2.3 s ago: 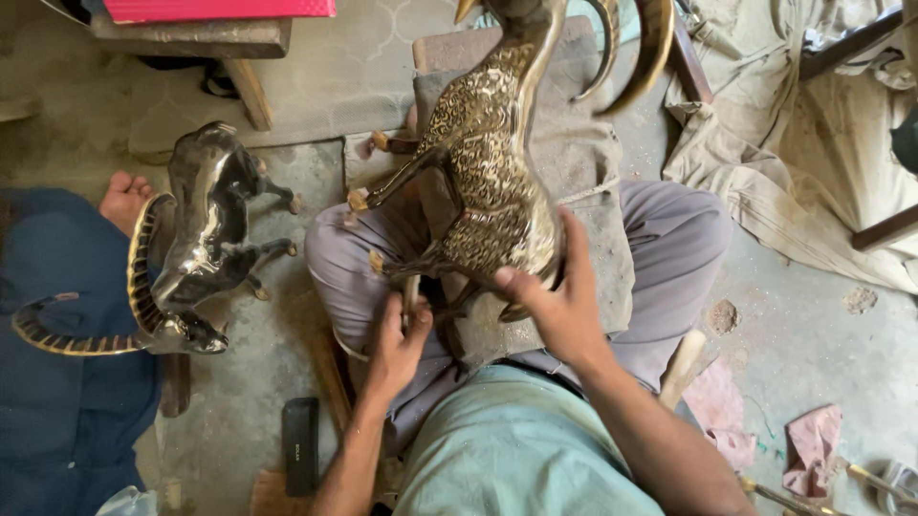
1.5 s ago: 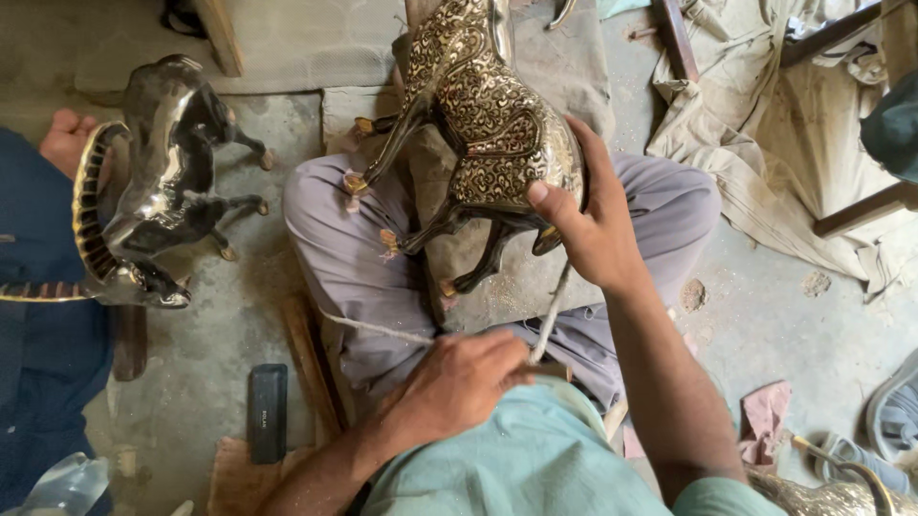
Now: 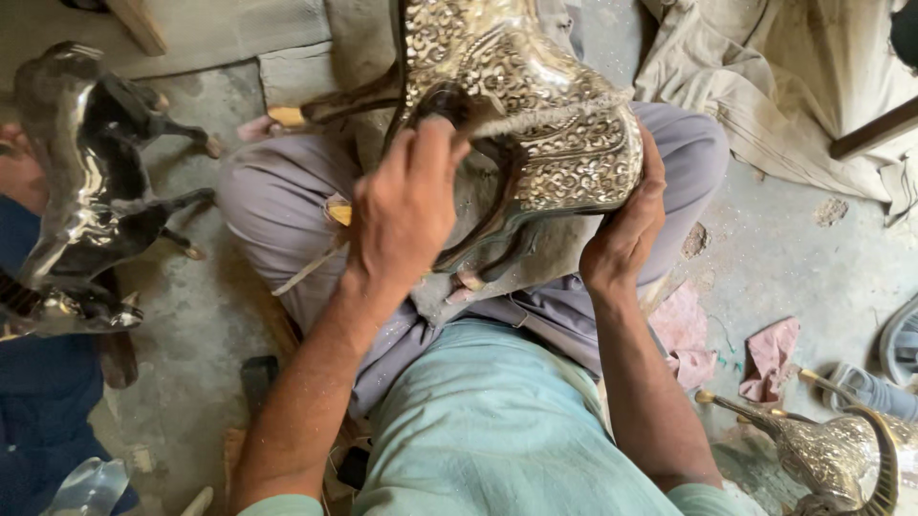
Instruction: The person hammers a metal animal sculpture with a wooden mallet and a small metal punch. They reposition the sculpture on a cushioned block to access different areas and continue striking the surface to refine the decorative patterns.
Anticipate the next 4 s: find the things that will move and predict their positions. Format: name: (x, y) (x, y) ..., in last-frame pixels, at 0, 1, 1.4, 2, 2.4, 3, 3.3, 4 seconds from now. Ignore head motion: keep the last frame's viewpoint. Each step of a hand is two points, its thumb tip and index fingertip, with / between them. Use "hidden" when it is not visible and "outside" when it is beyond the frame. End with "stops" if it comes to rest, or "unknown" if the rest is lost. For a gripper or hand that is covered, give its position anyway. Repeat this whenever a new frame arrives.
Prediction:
small metal punch: (470, 123) (466, 224) (459, 150) (503, 165) (454, 175) (506, 187) (562, 227) (538, 165)
wooden mallet bar: (633, 349) (633, 349) (633, 315) (856, 181) (736, 157) (771, 210) (718, 301) (642, 227)
grey rope: (545, 118) (566, 149) stops
left hand: (460, 136)/(449, 133) (472, 238)/(456, 215) (500, 183)/(472, 144) (525, 192)/(506, 149) (499, 192)/(470, 178) (518, 205)/(507, 178) (523, 215)/(562, 204) (536, 198)/(536, 150)
right hand: (662, 183)/(634, 121) (669, 264)/(688, 259) (620, 309)/(644, 315) (711, 212)/(774, 170) (736, 191)/(744, 106) (763, 239)/(766, 198) (676, 255)/(706, 243) (658, 241)/(660, 212)

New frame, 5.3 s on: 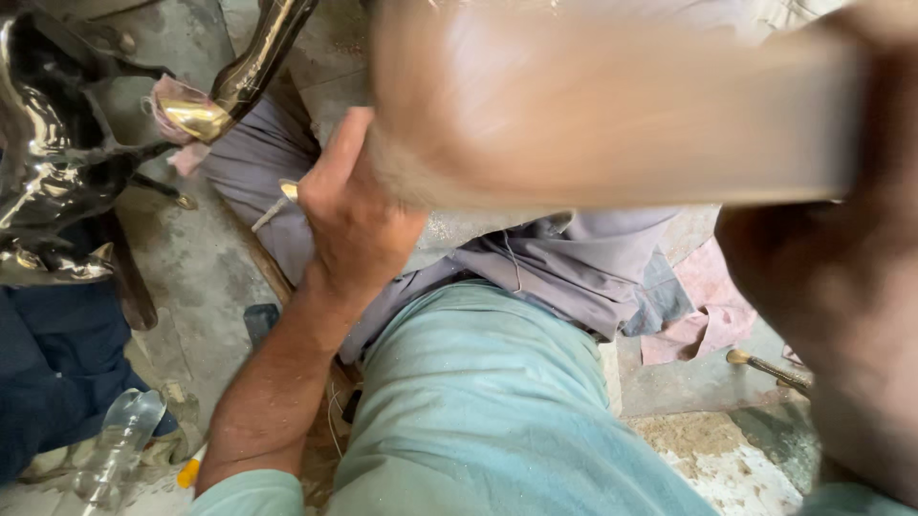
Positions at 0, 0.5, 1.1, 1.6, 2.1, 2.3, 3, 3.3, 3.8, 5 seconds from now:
small metal punch: hidden (529, 136) (493, 108) (509, 111) (524, 114) (538, 139) (486, 107) (437, 133) (498, 133) (521, 132)
wooden mallet bar: (703, 115) (697, 183) (657, 164) (681, 100) (741, 129) (666, 182) (711, 128) (679, 95) (734, 151) (787, 133)
left hand: (429, 141)/(414, 107) (477, 135)/(521, 102) (496, 149)/(489, 77) (468, 155)/(433, 132) (481, 147)/(511, 101) (478, 161)/(524, 120) (489, 157)/(480, 91) (473, 145)/(434, 131) (479, 164)/(486, 121) (489, 174)/(512, 111)
right hand: (781, 145)/(787, 108) (698, 206)/(731, 170) (678, 199)/(691, 145) (773, 108)/(768, 45) (756, 156)/(763, 119) (694, 217)/(712, 174) (691, 182)/(710, 128) (762, 117)/(773, 51) (742, 179)/(747, 134) (698, 196)/(725, 151)

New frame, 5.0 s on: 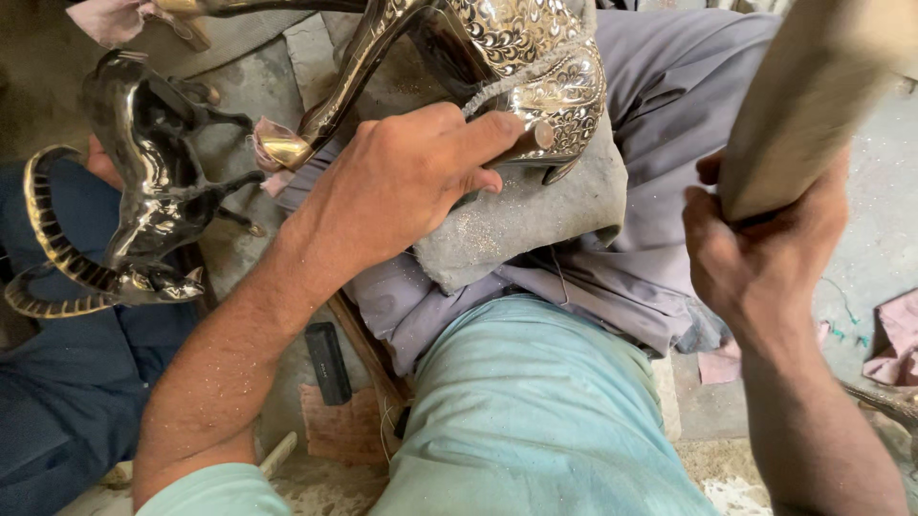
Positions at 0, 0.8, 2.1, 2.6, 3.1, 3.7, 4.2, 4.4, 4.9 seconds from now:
small metal punch: (524, 143) (495, 141) (462, 161) (472, 151) (463, 163) (466, 173) (475, 174) stops
wooden mallet bar: (789, 129) (768, 128) (652, 162) (736, 126) (640, 177) (675, 158) (629, 204) (632, 207) (701, 179)
left hand: (497, 184)/(513, 125) (480, 186)/(486, 128) (469, 196)/(458, 142) (468, 198)/(456, 145) (467, 203)/(456, 150) (457, 217)/(455, 164) (459, 217)/(460, 169) (458, 219)/(459, 172) (460, 225)/(459, 175)
right hand: (707, 196)/(729, 151) (695, 179)/(728, 125) (676, 193)/(686, 142) (665, 195)/(679, 141) (658, 213)/(665, 173) (655, 205)/(677, 151) (633, 231)/(645, 183) (636, 238)/(650, 187) (633, 234)/(657, 192)

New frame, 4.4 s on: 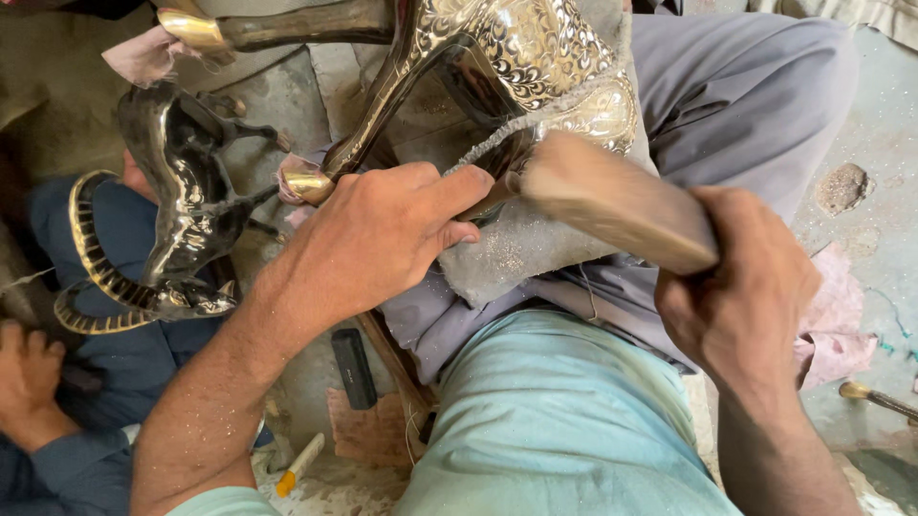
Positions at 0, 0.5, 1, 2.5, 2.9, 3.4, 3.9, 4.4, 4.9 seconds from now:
small metal punch: (495, 193) (496, 194) (478, 186) (526, 186) (523, 186) (529, 184) (511, 186) (518, 189) (519, 191)
wooden mallet bar: (663, 222) (740, 194) (666, 221) (780, 209) (758, 230) (747, 225) (758, 197) (760, 182) (736, 204)
left hand: (478, 237)/(478, 189) (480, 243)/(479, 192) (478, 231)/(472, 180) (527, 207)/(529, 170) (526, 212)/(525, 171) (530, 216)/(528, 171) (522, 217)/(513, 170) (521, 216)/(522, 169) (518, 218)/(521, 172)
right hand: (666, 254)/(683, 202) (663, 251)/(691, 207) (688, 258)/(703, 209) (756, 252)/(780, 189) (763, 266)/(810, 201) (746, 255)/(776, 190) (760, 206)/(760, 154) (743, 220)/(757, 167) (752, 219)/(772, 170)

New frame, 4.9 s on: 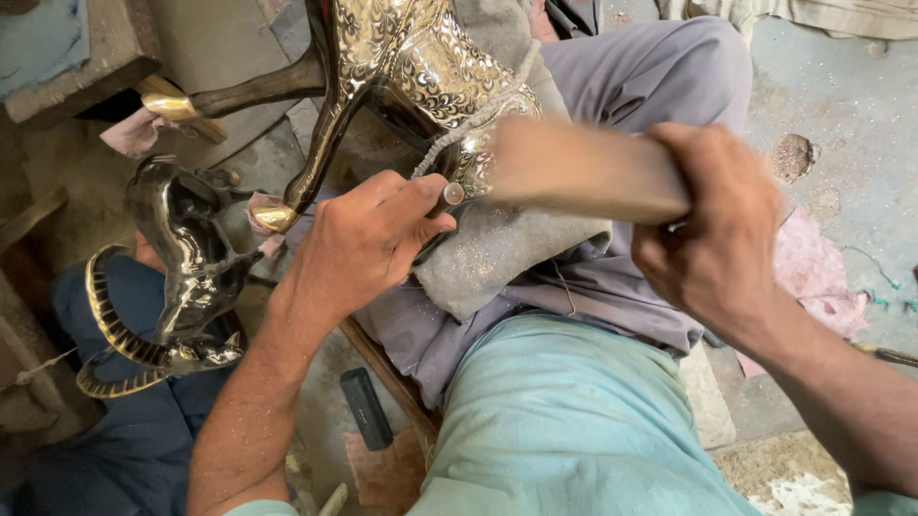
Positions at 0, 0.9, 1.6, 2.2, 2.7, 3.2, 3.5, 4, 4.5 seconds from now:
small metal punch: (445, 201) (431, 198) (428, 211) (430, 204) (439, 177) (458, 172) (470, 170) (476, 171) (483, 173)
wooden mallet bar: (631, 175) (657, 197) (622, 206) (631, 211) (758, 160) (719, 126) (826, 56) (706, 127) (787, 69)
left hand: (451, 224)/(442, 184) (447, 230)/(436, 184) (444, 232)/(429, 194) (437, 232)/(427, 191) (464, 190)/(452, 149) (481, 193)/(479, 146) (482, 190)/(474, 143) (483, 191)/(485, 145) (489, 193)/(489, 150)
right hand: (652, 185)/(648, 140) (673, 210)/(662, 155) (645, 234)/(630, 172) (654, 243)/(640, 167) (682, 234)/(734, 173) (726, 105)/(740, 86) (725, 136)/(728, 80) (724, 150)/(739, 72) (745, 131)/(748, 68)

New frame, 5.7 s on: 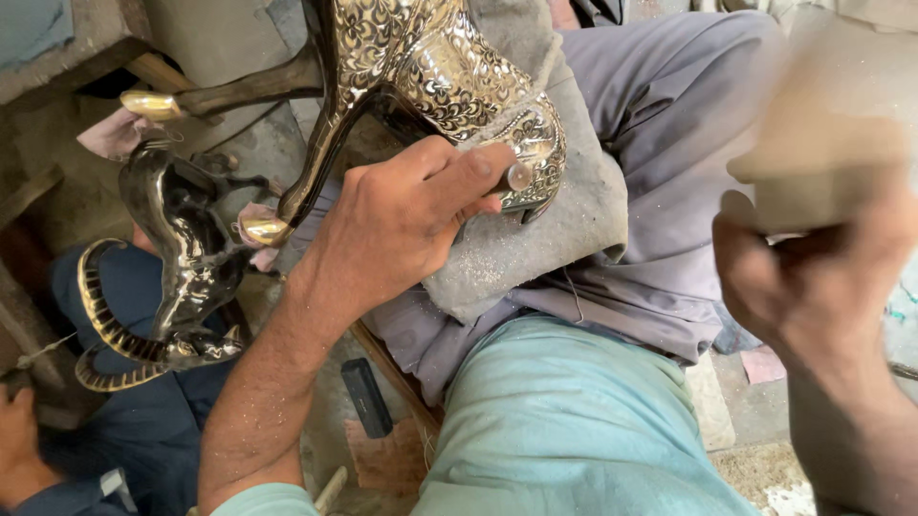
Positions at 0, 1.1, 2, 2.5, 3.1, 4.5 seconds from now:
small metal punch: (508, 179) (482, 159) (504, 187) (500, 170) (442, 239) hidden
wooden mallet bar: (818, 158) (716, 177) (736, 152) (733, 166) (718, 173) (625, 195)
left hand: (492, 203)/(506, 154) (485, 181)/(490, 134) (495, 212)/(508, 159) (487, 200)/(513, 139) (468, 222)/(440, 217) (438, 234)/(425, 213)
right hand: (731, 198)/(749, 155) (757, 211)/(771, 166) (763, 183)/(773, 139) (752, 207)/(774, 136) (776, 166)/(763, 123) (642, 157)/(667, 129)

